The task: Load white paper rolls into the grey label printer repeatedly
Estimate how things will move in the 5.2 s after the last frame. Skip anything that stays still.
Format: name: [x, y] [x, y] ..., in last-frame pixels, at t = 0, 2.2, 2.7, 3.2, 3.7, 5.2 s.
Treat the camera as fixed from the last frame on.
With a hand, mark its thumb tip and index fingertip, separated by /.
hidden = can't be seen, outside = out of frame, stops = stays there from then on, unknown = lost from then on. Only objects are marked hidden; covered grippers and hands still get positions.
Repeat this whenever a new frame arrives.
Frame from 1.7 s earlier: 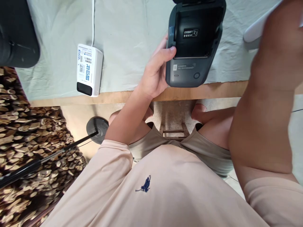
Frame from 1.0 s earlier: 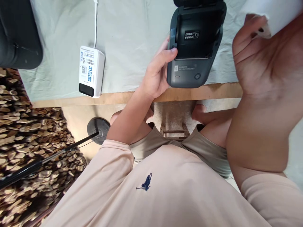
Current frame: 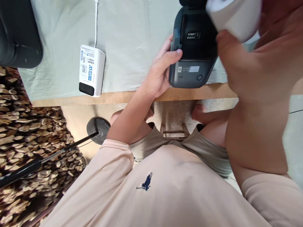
grey label printer: [193, 47] [199, 43] [197, 43] [196, 40] [199, 43] [198, 43]
white paper roll with small core: [235, 16] [200, 50] [198, 49] hidden hidden [202, 47]
left hand: [180, 48]/[188, 37] [189, 74]/[191, 32] [188, 74]/[189, 29] [172, 57]/[190, 31] [169, 47]/[176, 19] [185, 47]/[196, 33]

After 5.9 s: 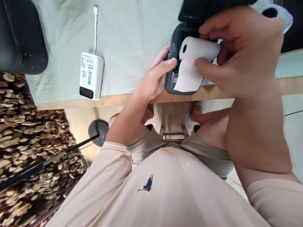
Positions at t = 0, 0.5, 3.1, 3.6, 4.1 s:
grey label printer: [186, 52] [179, 44] [181, 45] [181, 46] [185, 51]
white paper roll with small core: [199, 53] [242, 34] [222, 40] stops
white paper roll with wide black core: [279, 16] [279, 16] hidden hidden [222, 27]
left hand: [176, 54]/[187, 48] [160, 42]/[181, 44] [162, 43]/[183, 44] [162, 43]/[184, 45] [171, 49]/[181, 46]
right hand: [199, 60]/[196, 33] [218, 39]/[230, 31] unknown

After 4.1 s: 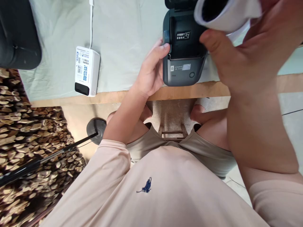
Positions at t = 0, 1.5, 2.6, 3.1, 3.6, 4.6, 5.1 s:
grey label printer: [185, 45] [185, 46] [189, 43] [189, 42] [186, 46] [187, 42] [190, 37]
white paper roll with wide black core: [225, 14] [193, 36] [191, 54] [186, 65] hidden hidden [185, 54]
left hand: [170, 43]/[181, 39] [173, 45]/[179, 39] [183, 70]/[182, 41] [179, 73]/[179, 35] [178, 52]/[183, 40] [157, 46]/[167, 41] [161, 43]/[178, 23]
right hand: [201, 41]/[211, 5] [194, 52]/[195, 26] unknown

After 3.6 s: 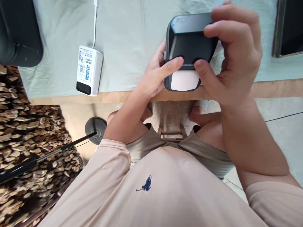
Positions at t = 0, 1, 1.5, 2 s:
grey label printer: [189, 50] [190, 46] [193, 41] [188, 49]
left hand: [181, 55]/[186, 44] [160, 49]/[170, 44] [165, 46]/[182, 28] [174, 59]/[181, 45]
right hand: [200, 69]/[201, 33] [217, 55]/[218, 12] [225, 29]/[225, 27] [208, 24]/[202, 19]

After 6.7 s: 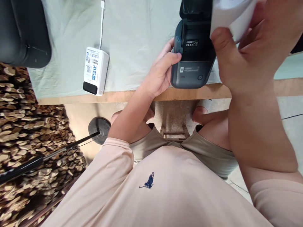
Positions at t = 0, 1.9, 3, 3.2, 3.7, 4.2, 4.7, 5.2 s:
grey label printer: [193, 48] [199, 47] [198, 50] [198, 50] [197, 42] [198, 48] [192, 49] [192, 47]
white paper roll with small core: [233, 16] [199, 57] hidden hidden [193, 56] [198, 49] [197, 56] [207, 50]
left hand: [180, 54]/[184, 37] [190, 75]/[188, 33] [174, 50]/[188, 35] [176, 50]/[189, 42] [178, 45]/[189, 39] [185, 55]/[189, 43] [187, 58]/[190, 46] [188, 59]/[190, 45]
right hand: [231, 34]/outside outside [206, 50]/[211, 14] [212, 48]/[212, 10] [216, 37]/[228, 19] outside/[224, 1] [197, 59]/[192, 42] [209, 55]/[205, 30]

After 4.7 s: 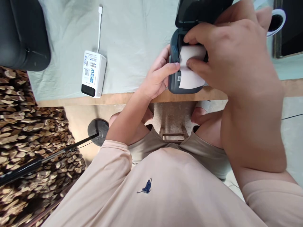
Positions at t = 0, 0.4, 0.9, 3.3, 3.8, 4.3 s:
white paper roll with small core: [192, 59] [200, 54] [239, 36] [218, 57] stops
white paper roll with wide black core: [277, 21] hidden hidden hidden [287, 16] hidden
left hand: [181, 62]/[183, 50] [182, 62]/[183, 49] [171, 50]/[178, 45] [172, 55]/[179, 49] [172, 55]/[178, 48] [178, 56]/[181, 45]
right hand: [191, 62]/[186, 46] [201, 59]/[197, 35] [226, 36]/[242, 17] unknown

